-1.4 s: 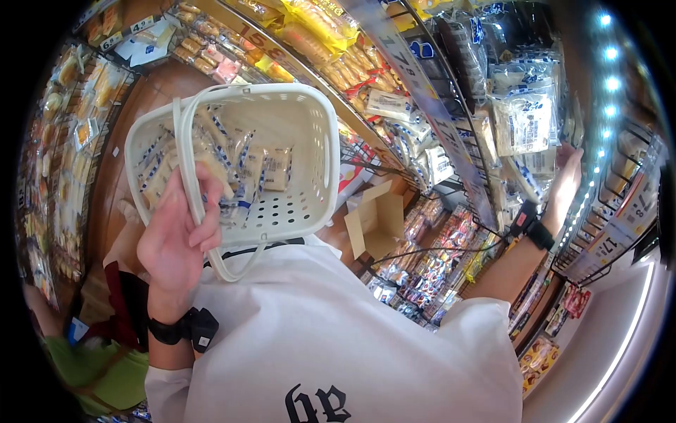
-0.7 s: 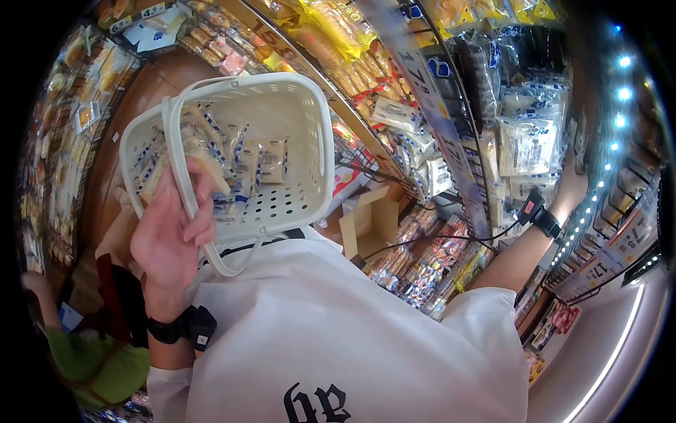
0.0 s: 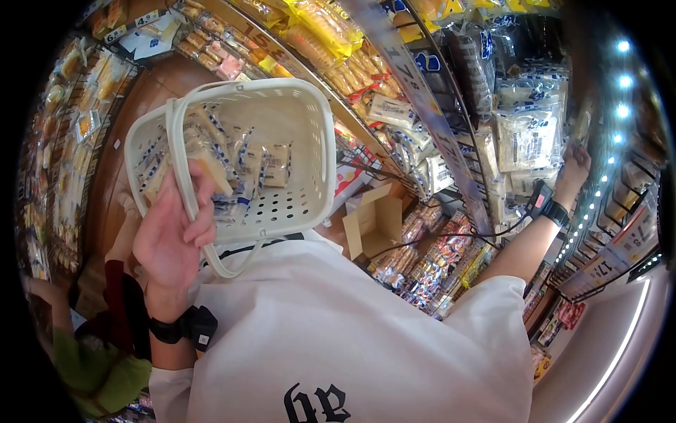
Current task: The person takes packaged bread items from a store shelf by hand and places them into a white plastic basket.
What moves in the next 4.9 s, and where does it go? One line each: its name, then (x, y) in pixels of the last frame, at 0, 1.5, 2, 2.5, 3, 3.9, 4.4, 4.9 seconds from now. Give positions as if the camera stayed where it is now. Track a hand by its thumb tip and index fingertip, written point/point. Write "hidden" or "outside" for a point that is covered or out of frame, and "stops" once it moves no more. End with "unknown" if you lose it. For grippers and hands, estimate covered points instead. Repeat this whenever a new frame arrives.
white plastic basket: (232, 162) (236, 182) (233, 187) (229, 209) (275, 281) (237, 283) (244, 279) (241, 276)
bunch of clear-wrapped bread packs: hidden hidden hidden hidden hidden (278, 182) (297, 210) (276, 178)
left hand: (161, 187)/(200, 166) (160, 208)/(196, 180) (156, 217)/(191, 186) (156, 224)/(198, 207) (236, 310)/(270, 275) (215, 282)/(247, 267) (214, 275)/(242, 261) (234, 275)/(252, 258)
right hand: (570, 144)/(577, 147) (573, 145)/(574, 132) (591, 168)/(584, 148) (494, 268)/(507, 228) (208, 178)/(216, 157) (289, 212)/(306, 198) (291, 236)/(294, 226) (268, 197)/(242, 170)

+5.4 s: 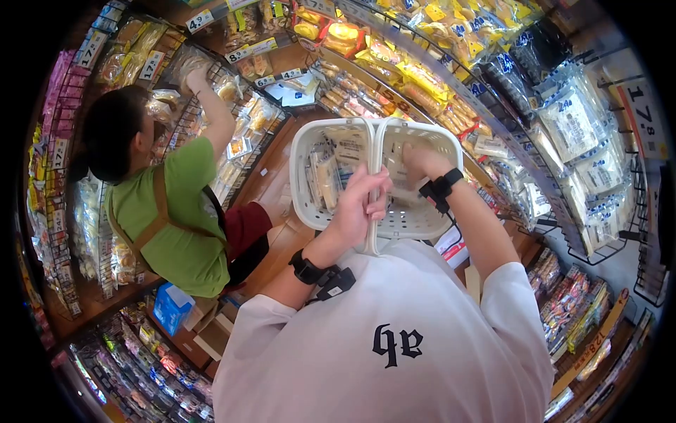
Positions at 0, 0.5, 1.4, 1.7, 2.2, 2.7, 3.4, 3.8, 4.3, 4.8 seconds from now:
white plastic basket: (377, 178) (373, 179) (361, 189) (362, 190) (373, 189) (363, 184) (382, 174) (386, 172) (377, 167) (371, 160)
bunch of clear-wrapped bread packs: (404, 171) (404, 181) (386, 199) (389, 198) (401, 191) (392, 190) (433, 179) (420, 181) (421, 187) (401, 185)
left hand: (376, 175)/(385, 173) (379, 170)/(386, 170) (375, 176)/(374, 177) (373, 177)/(374, 180) (376, 186)/(381, 185) (372, 176)/(378, 178) (393, 189)/(397, 168) (407, 201)/(394, 167) (379, 191)/(389, 167) (387, 187)/(387, 162)
right hand: (413, 187)/(414, 173) (410, 199)/(414, 171) (434, 212)/(436, 195) (473, 265)/(477, 229) (405, 192)/(410, 161) (387, 214)/(386, 195) (443, 191)/(439, 162) (417, 205)/(421, 165) (409, 219)/(415, 180) (420, 201)/(406, 186)

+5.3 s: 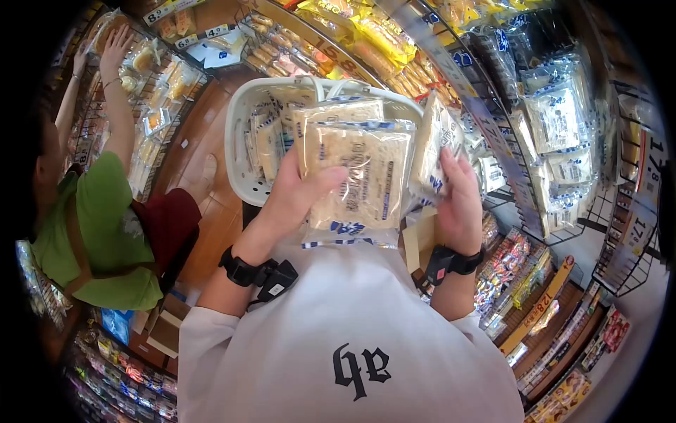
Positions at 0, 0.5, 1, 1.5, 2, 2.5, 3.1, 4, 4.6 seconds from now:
white plastic basket: (317, 143) (332, 151) (323, 163) (322, 174) (287, 156) (246, 127) (204, 98) (237, 92) (242, 99)
bunch of clear-wrapped bread packs: (357, 174) (360, 161) (350, 146) (377, 166) (565, 117) (574, 64) (588, 56) hidden hidden
left hand: (344, 173)/(346, 140) (361, 176)/(360, 140) (342, 153)/(346, 133) (325, 163)/(349, 164) (272, 142)/(306, 146) (251, 120)/(278, 118) (220, 96)/(239, 91) (249, 94)/(263, 86) (245, 101)/(261, 91)
right hand: (446, 153)/(435, 142) (382, 200)/(391, 148) (370, 219)/(393, 193) (401, 187)/(407, 167) (570, 149)/(578, 135) (580, 100)/(594, 73) (587, 76)/(607, 65) (585, 51)/(588, 54) (572, 26)/(588, 36)

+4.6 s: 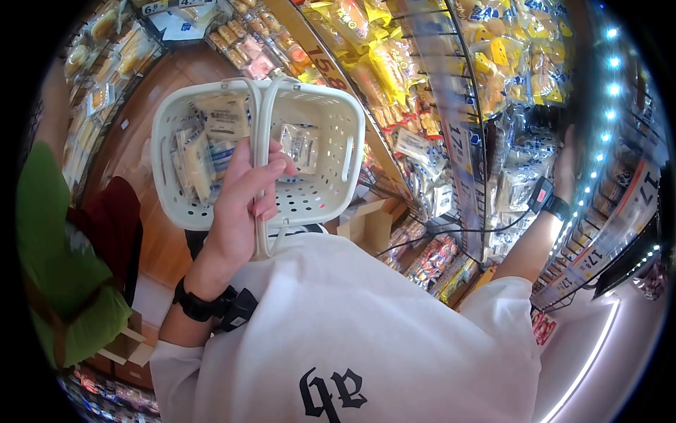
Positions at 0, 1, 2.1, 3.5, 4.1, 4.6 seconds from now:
white plastic basket: (259, 154) (280, 170) (310, 216) (343, 201) (345, 189) (347, 185)
clear-wrapped bread pack: hidden hidden hidden (485, 270) (537, 241) (544, 227)
left hand: (269, 164)/(280, 145) (279, 180)/(293, 161) (293, 231)/(311, 221) (321, 226)/(322, 212) (317, 214)/(317, 201) (317, 209)/(320, 193)
right hand: (572, 125)/(579, 128) (571, 160)/(579, 154) (341, 222)/(338, 195) (490, 271)/(490, 257) (532, 251)/(532, 244) (540, 238)/(541, 234)

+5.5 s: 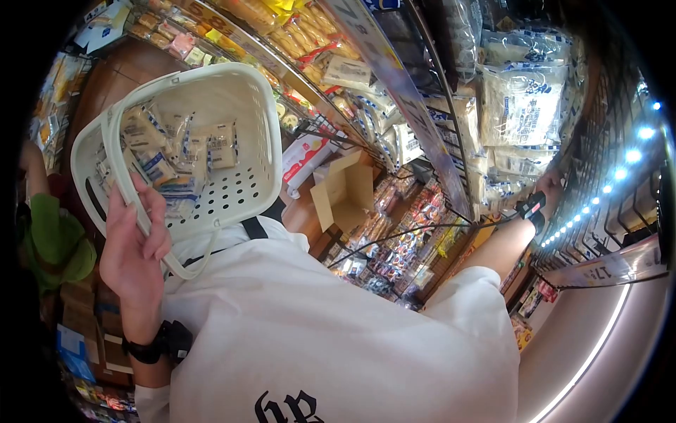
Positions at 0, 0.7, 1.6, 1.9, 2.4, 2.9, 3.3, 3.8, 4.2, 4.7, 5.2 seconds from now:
white plastic basket: (180, 153) (194, 164) (180, 177) (153, 189) (141, 232) (125, 265) (133, 234) (134, 197) (136, 168) (141, 152) (135, 171)
clear-wrapped bread pack: hidden hidden hidden hidden hidden (170, 167) (503, 248) (555, 180) (570, 149) (575, 130) hidden
left hand: (126, 204)/(144, 179) (137, 207)/(153, 184) (130, 218)/(146, 194) (114, 228)/(133, 202) (124, 247)/(150, 225) (115, 272)/(134, 249) (99, 257)/(122, 227) (95, 230)/(116, 199) (90, 205)/(115, 175) (92, 193)/(118, 163) (95, 203)/(118, 177)
right hand: (558, 172)/(561, 176) (559, 162)/(558, 168) (569, 154)/(570, 146) (566, 170)/(566, 162) (191, 183)/(189, 166) (174, 194)/(190, 164) (509, 258)/(497, 248) (556, 205)/(551, 186) (565, 170)/(564, 159) (572, 148)/(574, 143) (574, 148)/(566, 138)

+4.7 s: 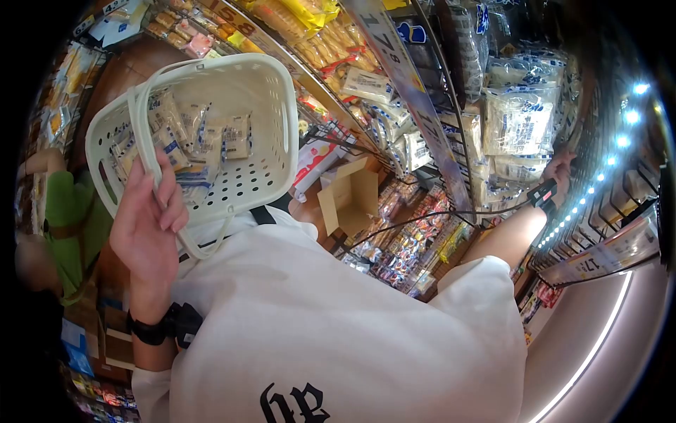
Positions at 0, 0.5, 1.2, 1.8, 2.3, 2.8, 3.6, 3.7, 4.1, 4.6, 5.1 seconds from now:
white plastic basket: (195, 143) (191, 159) (193, 194) (280, 271) (284, 276) (241, 237) (182, 190) (175, 183) (187, 163) (205, 161) (195, 172)
clear-wrapped bread pack: hidden hidden hidden hidden hidden (333, 268) (316, 223) (463, 202) (563, 164) (575, 130) hidden
left hand: (142, 176)/(169, 151) (148, 185)/(170, 163) (179, 205)/(202, 183) (268, 276)/(275, 251) (267, 285)/(273, 262) (306, 265)/(280, 224) (201, 200)/(205, 194) (155, 191)/(184, 188) (139, 197)/(163, 184) (153, 195)/(176, 186) (149, 212)/(171, 197)
right hand: (568, 156)/(570, 152) (569, 156)/(561, 147) (271, 185)/(260, 166) (226, 247)/(218, 226) (241, 244)/(230, 242) (358, 266)/(342, 244) (350, 256)/(355, 222) (469, 233)/(464, 214) (559, 190)/(556, 173) (579, 149)/(574, 135) (573, 137)/(572, 122)

